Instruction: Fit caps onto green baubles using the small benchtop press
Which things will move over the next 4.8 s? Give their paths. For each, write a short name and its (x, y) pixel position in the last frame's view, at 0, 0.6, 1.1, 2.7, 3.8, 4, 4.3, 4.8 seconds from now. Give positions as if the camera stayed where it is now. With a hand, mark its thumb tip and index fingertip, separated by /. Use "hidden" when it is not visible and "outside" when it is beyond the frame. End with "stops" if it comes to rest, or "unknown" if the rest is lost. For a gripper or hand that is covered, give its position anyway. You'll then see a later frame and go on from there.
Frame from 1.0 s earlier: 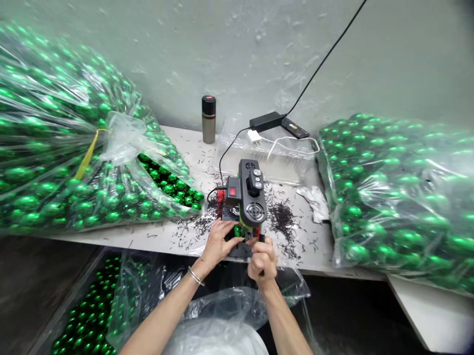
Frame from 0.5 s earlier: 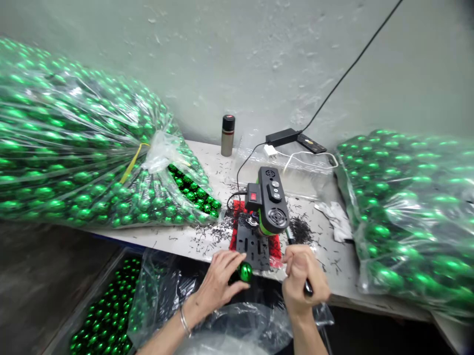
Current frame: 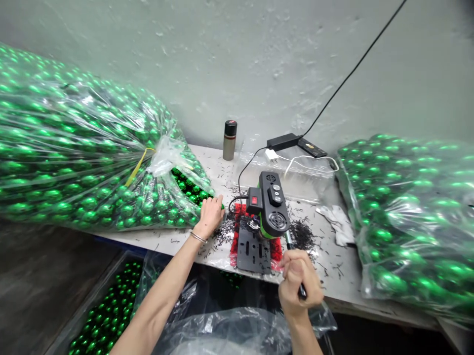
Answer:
press lever with black grip: (298, 276) (297, 275) (300, 277) (285, 278) (299, 273) stops
green bauble: hidden (224, 218) (251, 240) (256, 246) hidden hidden hidden hidden
green bauble: hidden hidden hidden hidden (219, 218) (221, 217) (226, 224) (242, 239)
left hand: (221, 208)/(223, 198) (221, 214)/(222, 213) (252, 243)/(249, 234) (259, 251)/(258, 240) (219, 221)/(220, 219) (220, 223)/(222, 216) (230, 227)/(229, 216) (246, 239)/(246, 232)
right hand: (291, 261)/(286, 280) (290, 261)/(285, 280) (290, 261)/(285, 278) (284, 283)/(272, 279) (295, 258)/(287, 277) (293, 258)/(287, 278) (293, 259)/(286, 276) (290, 260)/(285, 278)

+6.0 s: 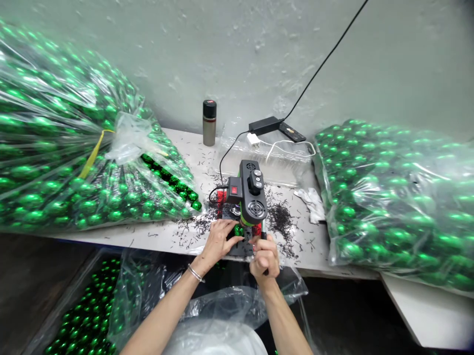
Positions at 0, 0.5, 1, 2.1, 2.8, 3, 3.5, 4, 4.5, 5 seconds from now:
press lever with black grip: (264, 257) (280, 255) (280, 252) (280, 255) (265, 257) (265, 257) (267, 259) (280, 254) (276, 256) (275, 256)
green bauble: hidden hidden hidden (236, 228) (240, 229) (240, 229) (238, 233) (214, 294) hidden hidden
green bauble: hidden hidden hidden hidden hidden hidden hidden hidden (198, 202) (207, 227)
left hand: (241, 234)/(239, 224) (242, 235)/(239, 224) (204, 218)/(205, 209) (236, 231)/(235, 220) (241, 236)/(239, 224) (241, 236)/(239, 224) (241, 234)/(240, 223) (210, 228)/(209, 216) (204, 206)/(202, 193) (200, 219)/(209, 214)
right hand: (262, 260)/(254, 259) (274, 245)/(264, 253) (275, 238)/(262, 243) (274, 239)/(262, 246) (263, 254)/(254, 255) (264, 254)/(253, 255) (267, 250)/(256, 255) (273, 238)/(262, 252) (272, 241)/(261, 254) (270, 242)/(260, 254)

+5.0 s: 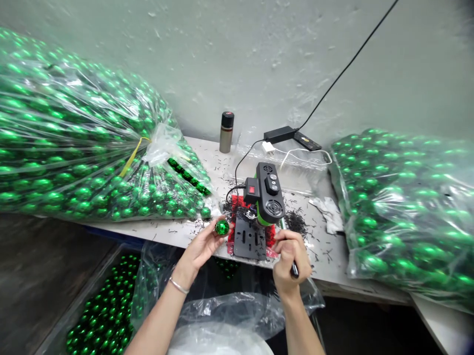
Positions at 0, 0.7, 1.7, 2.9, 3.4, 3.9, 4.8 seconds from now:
press lever with black grip: (290, 257) (290, 259) (290, 258) (301, 251) (293, 256) (291, 253) (293, 257)
green bauble: (222, 228) (229, 232) (251, 234) (248, 246) hidden hidden hidden
green bauble: hidden hidden hidden hidden hidden (216, 203) (255, 231)
left hand: (216, 219)/(225, 215) (226, 232)/(230, 224) (254, 238)/(254, 229) (252, 255)/(251, 239) (205, 185)/(206, 186) (217, 201)/(216, 195) (252, 236)/(252, 227)
right hand: (285, 243)/(275, 254) (285, 244)/(275, 254) (284, 246)/(274, 254) (293, 235)/(286, 251) (286, 241)/(280, 257) (287, 241)/(279, 255) (287, 241)/(278, 254)

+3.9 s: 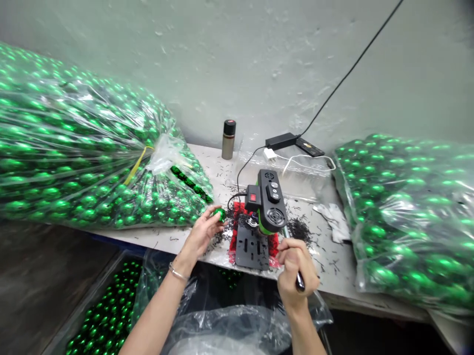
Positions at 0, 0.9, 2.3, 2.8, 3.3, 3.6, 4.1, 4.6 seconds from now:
press lever with black grip: (295, 268) (296, 274) (298, 270) (297, 271) (301, 272) (299, 273) (297, 276) (283, 276)
green bauble: (219, 214) (259, 243) (229, 311) hidden hidden hidden hidden hidden
green bauble: hidden hidden hidden (216, 205) (237, 236) (244, 238) (256, 245) (257, 245)
left hand: (220, 211)/(219, 204) (256, 247)/(255, 238) (217, 213)/(220, 210) (219, 206)/(217, 196) (237, 233)/(239, 229) (247, 239)/(245, 231) (258, 249)/(256, 239) (258, 249)/(256, 239)
right hand: (292, 255)/(283, 270) (291, 256)/(282, 269) (291, 255)/(283, 271) (291, 256)/(281, 271) (295, 252)/(285, 268) (293, 253)/(284, 269) (291, 258)/(283, 271) (283, 270)/(271, 271)

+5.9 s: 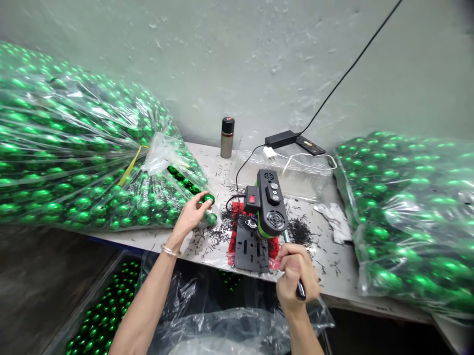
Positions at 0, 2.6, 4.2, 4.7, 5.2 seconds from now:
press lever with black grip: (296, 274) (305, 266) (299, 265) (286, 276) (290, 277)
green bauble: (208, 199) (213, 218) (257, 243) stops
left hand: (213, 201)/(212, 193) (221, 226)/(220, 208) (256, 247)/(254, 237) stops

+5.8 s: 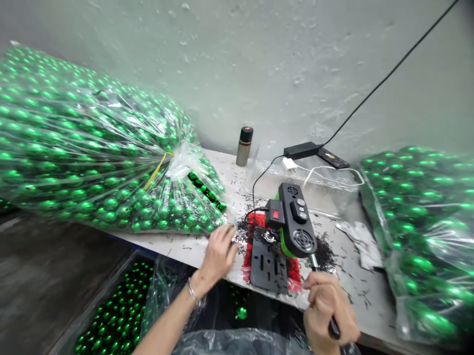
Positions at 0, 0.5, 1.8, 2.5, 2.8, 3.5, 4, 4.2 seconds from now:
press lever with black grip: (327, 310) (326, 307) (327, 308) (315, 306) (326, 309) (332, 307) (337, 303) (336, 306)
green bauble: hidden hidden (270, 261) (270, 261) (260, 264) (252, 252) (234, 253) (215, 258)
left hand: (237, 245)/(238, 229) (226, 208)/(228, 207) (272, 266)/(270, 253) (274, 267)/(271, 254) (262, 268)/(259, 256) (256, 257)/(250, 245) (229, 248)/(240, 246) (210, 252)/(225, 246)
right hand: (319, 287)/(311, 308) (319, 287)/(310, 307) (317, 287)/(309, 305) (310, 294)/(302, 306) (319, 289)/(311, 309) (328, 285)/(314, 303) (330, 281)/(319, 301) (327, 282)/(318, 301)

